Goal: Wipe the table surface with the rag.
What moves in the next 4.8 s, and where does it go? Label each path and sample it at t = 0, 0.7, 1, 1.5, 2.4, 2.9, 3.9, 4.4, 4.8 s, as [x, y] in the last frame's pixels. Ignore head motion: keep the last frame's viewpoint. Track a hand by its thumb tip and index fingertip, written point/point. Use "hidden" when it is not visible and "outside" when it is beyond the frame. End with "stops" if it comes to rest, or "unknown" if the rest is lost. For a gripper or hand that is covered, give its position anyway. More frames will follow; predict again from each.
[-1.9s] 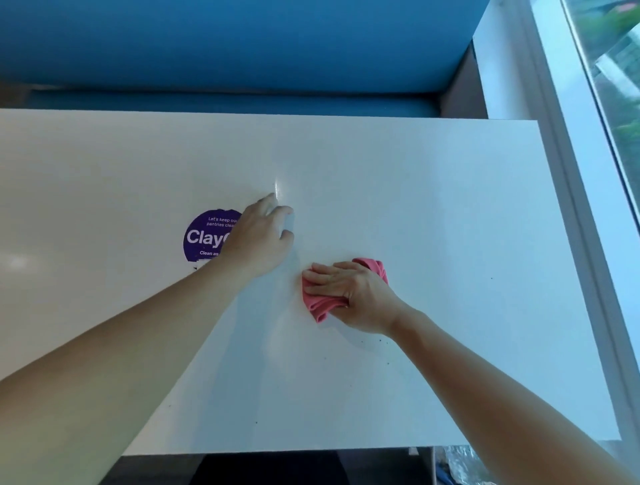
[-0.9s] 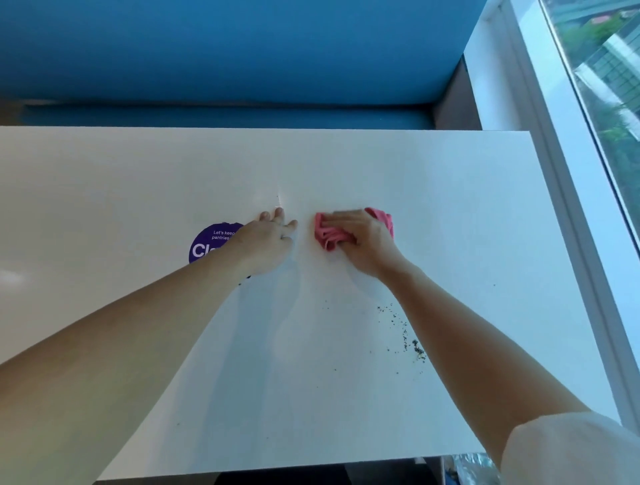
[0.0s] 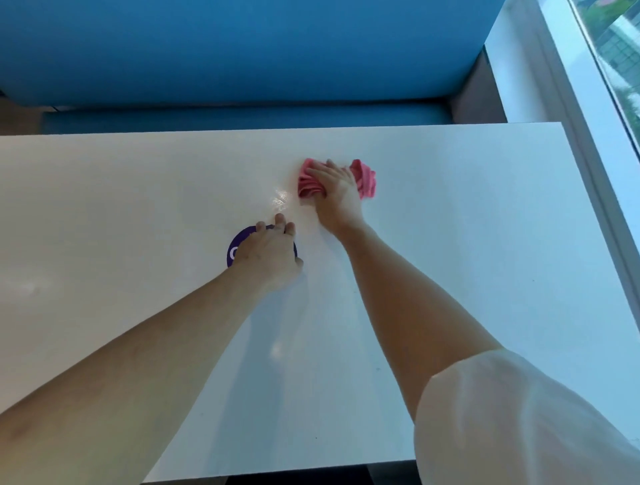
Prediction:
pink rag: [337, 178] [367, 283] [386, 282] [387, 273] [533, 364] [602, 334] [624, 305] [576, 269] [503, 344]
left hand: [292, 252]/[286, 221] [338, 259]/[342, 238] [383, 299]/[372, 275] [369, 294]/[386, 259] [512, 366]/[541, 343] [620, 329]/outside [537, 293]/[525, 266] [456, 294]/[443, 262] [448, 293]/[444, 262]
right hand: [321, 198]/[310, 178] [366, 302]/[347, 297] [434, 310]/[440, 278] [545, 342]/[559, 324] [600, 368]/[601, 329] [586, 334]/[587, 308] [630, 317]/[619, 309] [571, 276]/[579, 267] [522, 364]/[507, 330]

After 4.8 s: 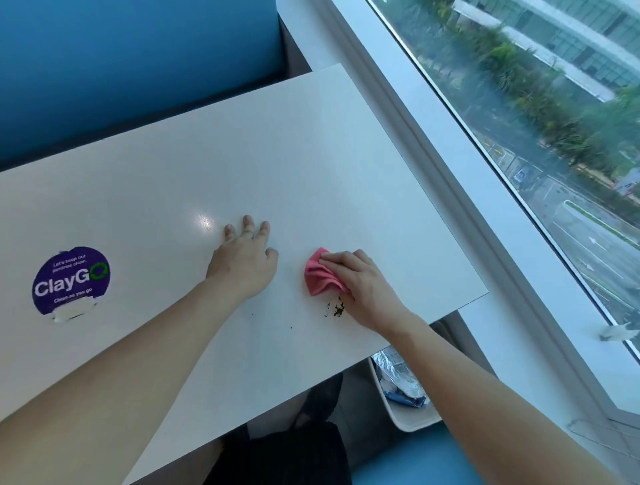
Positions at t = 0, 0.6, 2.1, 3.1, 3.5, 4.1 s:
pink rag: [324, 273] [377, 186] [152, 330] [115, 368] [206, 343] [88, 367]
left hand: [264, 247]/[261, 221] [267, 249]/[261, 221] [132, 300]/[147, 280] [124, 304]/[145, 291] [104, 353]/[116, 329] [78, 324]/[75, 306]
right hand: [346, 284]/[323, 260] [368, 194]/[382, 177] [165, 349]/[159, 320] [111, 386]/[111, 365] [214, 363]/[206, 333] [100, 404]/[88, 355]

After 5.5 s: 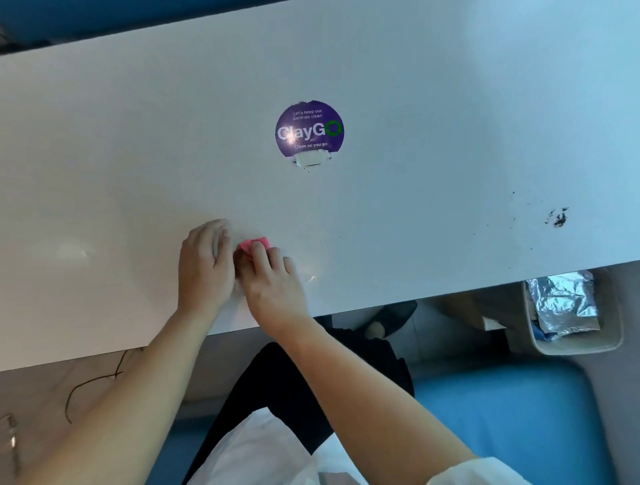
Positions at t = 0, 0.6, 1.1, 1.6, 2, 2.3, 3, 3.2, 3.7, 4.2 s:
pink rag: [254, 248] [431, 221] [567, 196] [486, 147] [584, 178] [542, 140] [461, 98] [523, 98] [617, 200] outside
left hand: [222, 232]/[227, 224] [376, 222]/[376, 202] [438, 196]/[423, 191] [448, 152]/[439, 140] [483, 149]/[479, 130] [484, 117]/[468, 93] [449, 119]/[443, 100] [481, 128]/[466, 108] [582, 175]/[574, 153] [617, 213]/[612, 189]
right hand: [260, 271]/[249, 257] [438, 238]/[437, 210] [569, 221]/[569, 180] [491, 165]/[489, 143] [579, 196]/[594, 170] [535, 171]/[553, 121] [469, 110]/[466, 89] [526, 116]/[534, 89] [606, 226]/[633, 195] outside

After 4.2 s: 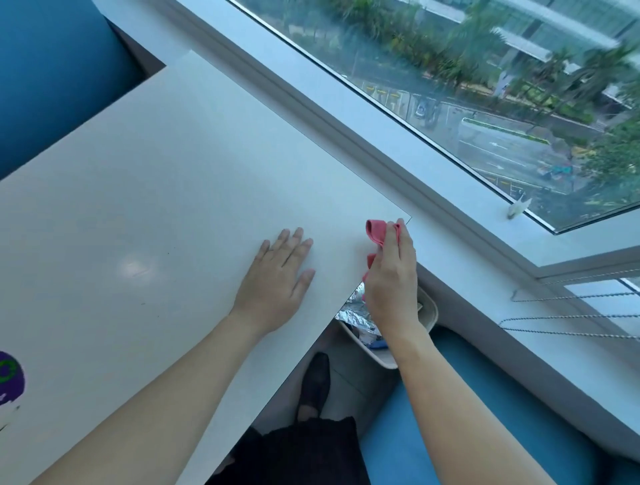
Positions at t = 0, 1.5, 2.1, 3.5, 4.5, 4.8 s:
pink rag: [380, 238] [157, 313] [194, 347] [226, 211] [360, 212] [396, 241]
left hand: [308, 268]/[305, 239] [64, 288]/[79, 275] [110, 309]/[113, 286] [168, 235]/[180, 236] [289, 239]/[284, 217] [312, 262]/[300, 227]
right hand: [381, 259]/[391, 228] [148, 330]/[123, 326] [144, 380]/[155, 362] [215, 249]/[194, 234] [334, 228]/[343, 204] [385, 248]/[397, 233]

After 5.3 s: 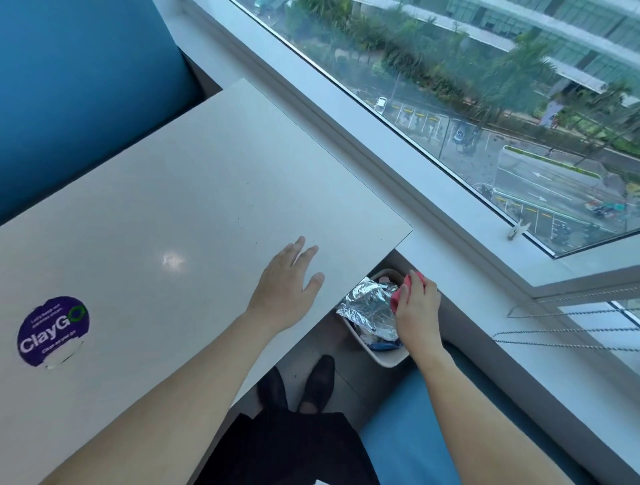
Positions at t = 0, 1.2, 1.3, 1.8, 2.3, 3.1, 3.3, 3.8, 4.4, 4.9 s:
pink rag: [407, 288] outside outside outside [20, 430] [54, 408] [27, 414] [45, 404] [102, 394] [219, 297]
left hand: [318, 271]/[313, 244] outside outside outside [6, 408]/[20, 401] [31, 395]/[29, 392] [22, 383]/[28, 358] [39, 391]/[31, 374] [13, 397]/[6, 379] [87, 341]/[88, 318]
right hand: [408, 287]/[412, 276] outside outside outside [24, 420]/[37, 421] [94, 352]/[100, 338] outside/[10, 386] [55, 383]/[71, 381] [62, 430]/[53, 397] [194, 301]/[196, 270]

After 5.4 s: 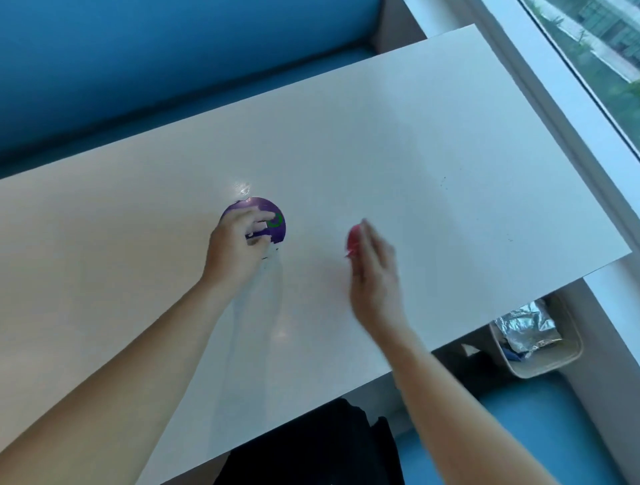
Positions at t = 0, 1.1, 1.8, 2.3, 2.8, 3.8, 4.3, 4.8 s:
pink rag: [356, 242] [361, 265] [398, 227] [607, 247] [429, 201] [598, 246] [578, 243] [569, 234]
left hand: [262, 239]/[271, 216] [251, 277]/[254, 258] [322, 236]/[312, 204] [401, 210]/[388, 179] [376, 168]/[369, 165] [421, 170]/[417, 160] [435, 180]/[428, 163] [485, 220]/[484, 204]
right hand: [356, 256]/[361, 231] [339, 262]/[344, 235] [373, 216]/[383, 191] [610, 246]/[608, 250] [399, 191]/[407, 167] [596, 227]/[615, 223] [556, 221]/[567, 208] [562, 230]/[563, 217]

